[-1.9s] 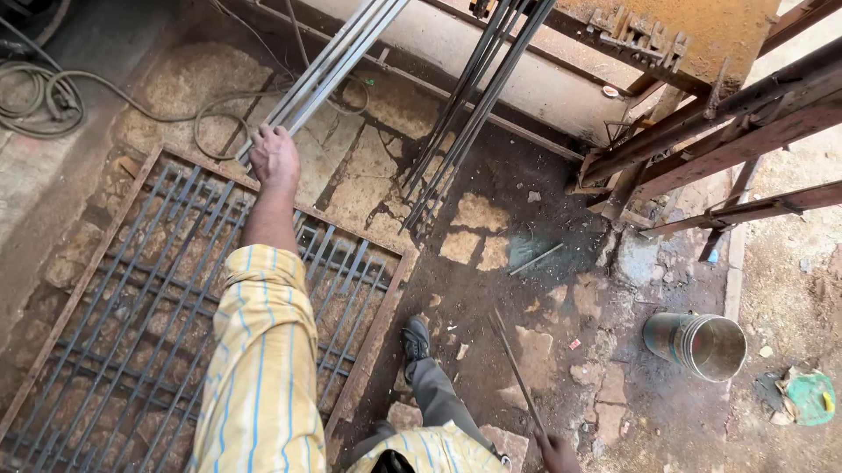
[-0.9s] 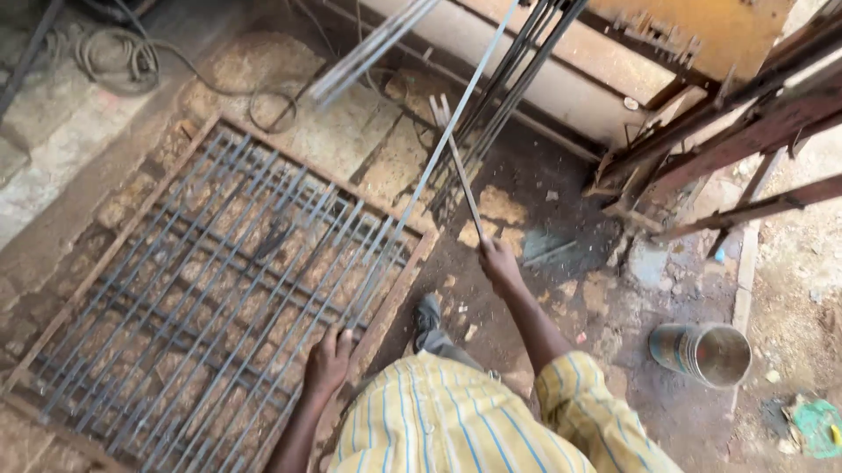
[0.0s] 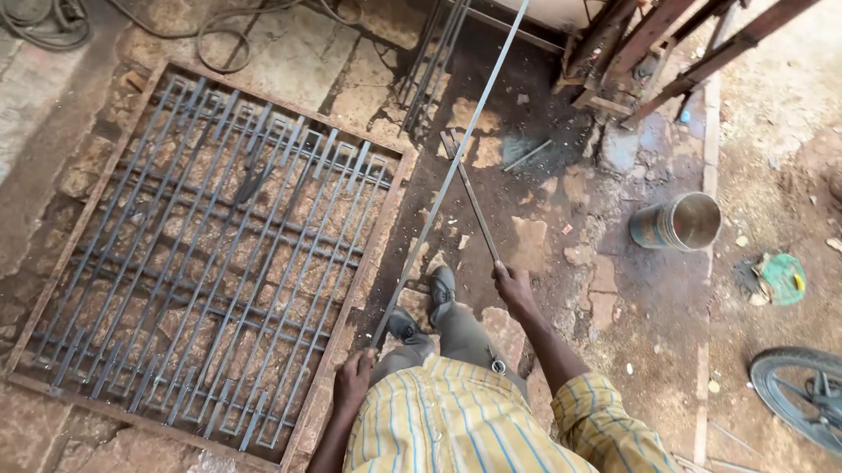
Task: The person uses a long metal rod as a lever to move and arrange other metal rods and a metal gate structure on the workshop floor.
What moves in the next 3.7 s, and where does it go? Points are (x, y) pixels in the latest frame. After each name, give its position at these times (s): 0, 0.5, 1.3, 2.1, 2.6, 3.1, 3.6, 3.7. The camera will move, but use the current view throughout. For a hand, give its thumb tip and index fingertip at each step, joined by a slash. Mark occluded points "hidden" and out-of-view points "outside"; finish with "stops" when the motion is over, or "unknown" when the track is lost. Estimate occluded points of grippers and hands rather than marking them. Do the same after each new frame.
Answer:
forked metal bending lever: (476, 210) (505, 179) (511, 174) (520, 272) (533, 304) (524, 285) (531, 242) (525, 232)
long gray metal rod: (450, 175) (476, 165) (482, 162) (490, 159) (468, 193) (457, 218) (456, 211) (457, 210)
left hand: (369, 349)/(371, 358) (407, 324)/(405, 333) (417, 310)/(416, 317) (437, 286)/(436, 302) (431, 300)/(435, 299) (431, 299)/(436, 298) (431, 294)/(434, 300) (430, 292)/(433, 298)
right hand: (497, 262)/(493, 278) (525, 236)/(518, 251) (526, 232)/(518, 242) (532, 318)/(541, 319) (562, 360)/(564, 364) (588, 336)/(602, 344) (581, 252)/(598, 253) (570, 230)/(585, 233)

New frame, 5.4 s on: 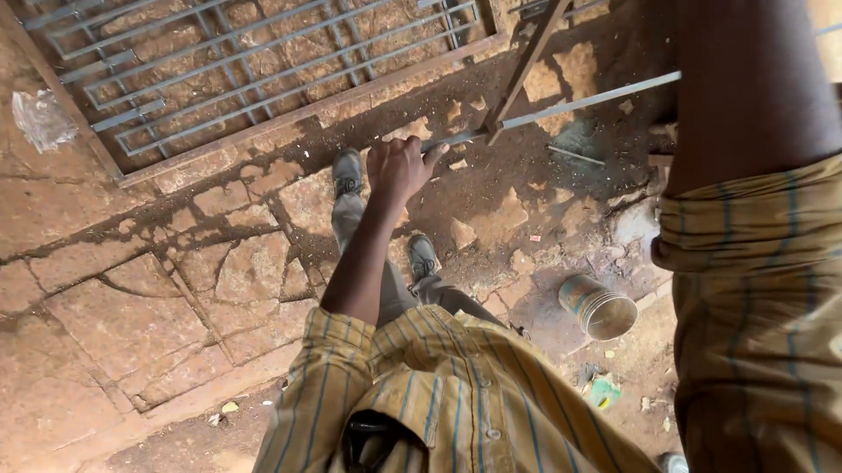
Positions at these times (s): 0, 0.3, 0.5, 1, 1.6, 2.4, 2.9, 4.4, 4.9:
forked metal bending lever: hidden hidden hidden (617, 71) (580, 225) (725, 342) (488, 327) (246, 340) (206, 345)
long gray metal rod: (559, 109) (569, 113) (556, 127) (587, 124) (606, 123) (572, 138) (558, 143) (374, 299) outside
left hand: (440, 151)/(413, 154) (444, 157)/(413, 162) (451, 170)/(420, 181) (443, 158)/(419, 170) (436, 182)/(426, 189) (435, 175)/(423, 185) (461, 162)/(447, 180) (253, 199)/(243, 180) outside

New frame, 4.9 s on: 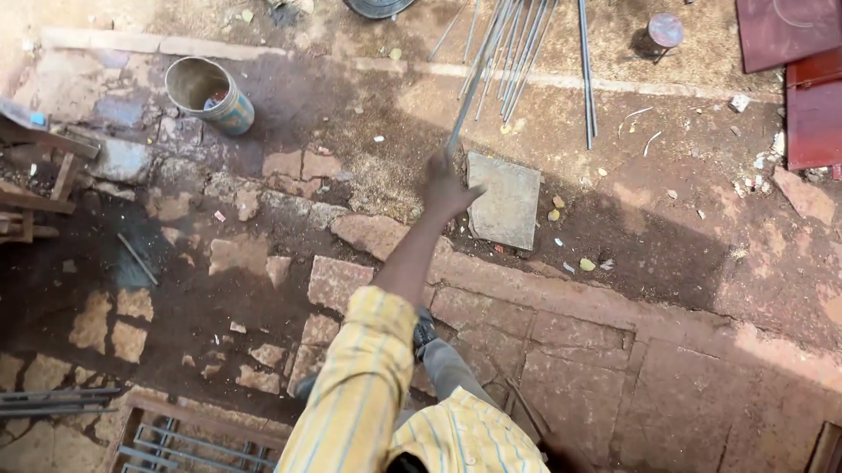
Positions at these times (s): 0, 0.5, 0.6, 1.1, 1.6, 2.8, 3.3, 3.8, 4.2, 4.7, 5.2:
forked metal bending lever: (520, 397) (493, 380) (475, 364) (413, 322) (305, 351) hidden hidden (240, 377) (66, 416) outside (94, 466)
left hand: (488, 186)/(446, 145) (339, 340)/(330, 331) (237, 411)/(229, 413) outside outside outside outside outside outside outside outside
right hand: (529, 433)/(529, 440) (508, 406)/(511, 409) (491, 390)/(496, 393) (428, 338)/(432, 334) (335, 342)/(339, 342) unknown

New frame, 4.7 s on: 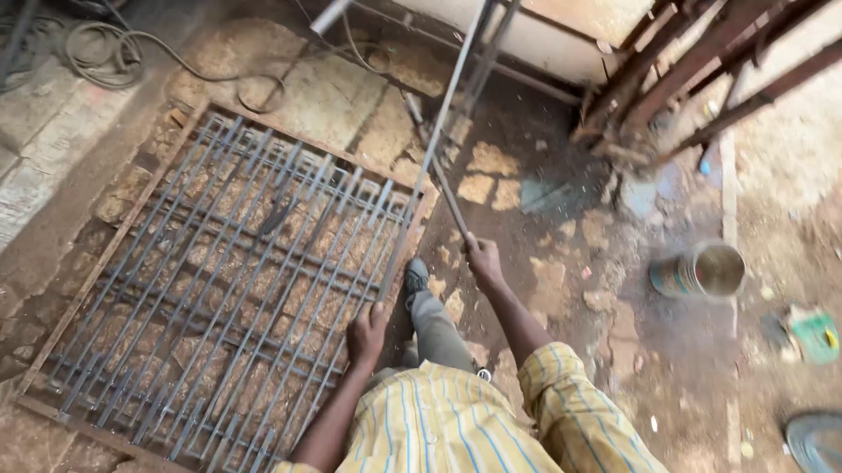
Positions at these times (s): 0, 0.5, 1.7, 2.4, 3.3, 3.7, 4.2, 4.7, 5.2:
forked metal bending lever: (442, 181) (471, 262) (527, 244) (561, 346) (572, 338) (595, 311) (613, 346) (615, 348) (609, 291)
long gray metal rod: (432, 147) (473, 216) (521, 208) (500, 257) (495, 275) (491, 270) (491, 259) (496, 247) (496, 243)
left hand: (380, 302)/(378, 306) (392, 382)/(387, 384) (466, 330)/(464, 342) (473, 330)/(473, 326) (472, 338)/(472, 337) (468, 338)/(468, 334) (467, 341)/(465, 334) (462, 339)/(462, 336) (465, 332)/(464, 330)
right hand: (469, 231)/(464, 250) (497, 321)/(491, 339) (540, 299)/(530, 313) (594, 433)/(590, 441) (647, 399)/(658, 400) (672, 346)/(693, 352) (690, 381)/(714, 389) (687, 386)/(716, 399) (681, 321)/(715, 335)

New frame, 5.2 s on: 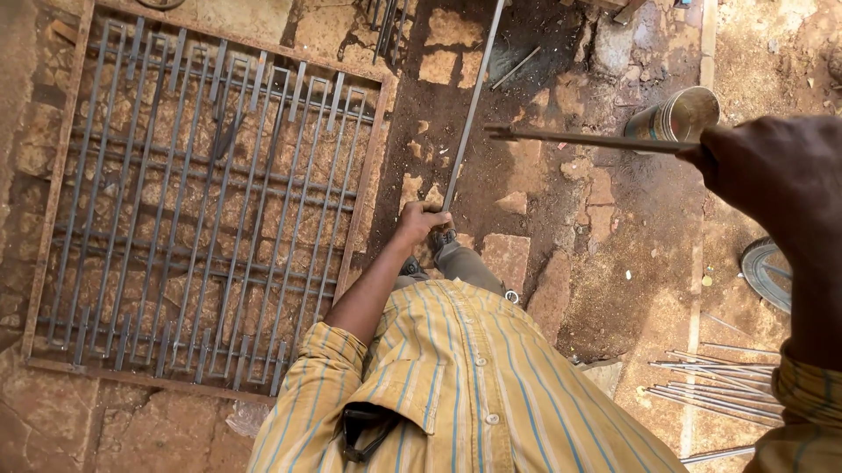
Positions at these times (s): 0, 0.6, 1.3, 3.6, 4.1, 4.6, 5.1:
forked metal bending lever: (608, 141) (564, 111) (517, 146) hidden (482, 67) (465, 100) hidden
long gray metal rod: (472, 108) (466, 117) (466, 90) (435, 31) (459, 1) (442, 47) outside
left hand: (448, 216)/(448, 214) (449, 211)/(447, 208) (437, 196)/(445, 216) (406, 194)/(410, 224) (401, 208)/(404, 228) (392, 200)/(398, 219) (367, 165)/(373, 178)
right hand: (692, 161)/(730, 170) (643, 107)/(680, 92) (608, 143)/(592, 128) unknown

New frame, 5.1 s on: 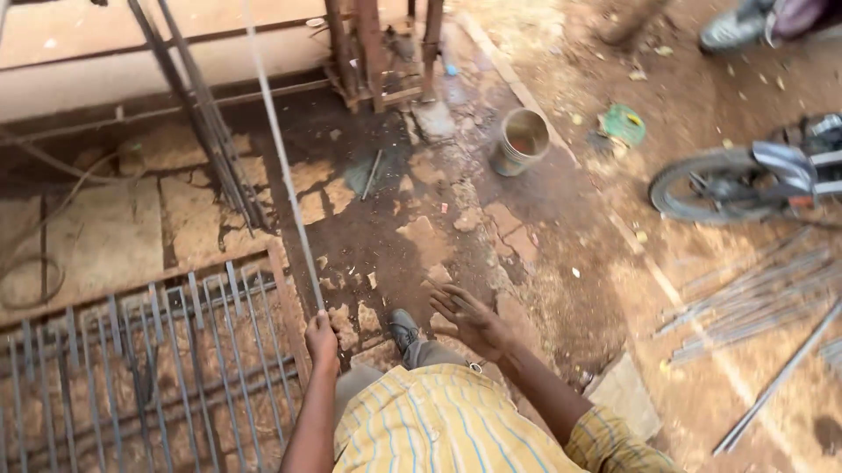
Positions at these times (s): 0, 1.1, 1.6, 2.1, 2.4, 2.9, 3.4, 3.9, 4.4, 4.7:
forked metal bending lever: hidden hidden (512, 467) outside outside (589, 396) (446, 305) (337, 276) (359, 233) (381, 232)
long gray metal rod: (283, 158) hidden hidden (770, 323) hidden hidden hidden hidden hidden hidden
right hand: (453, 308)/(441, 291) outside outside outside outside (586, 428)/(585, 433) (467, 339)/(466, 341) (388, 308)/(392, 315) (397, 274)/(400, 286) (413, 272)/(417, 283)

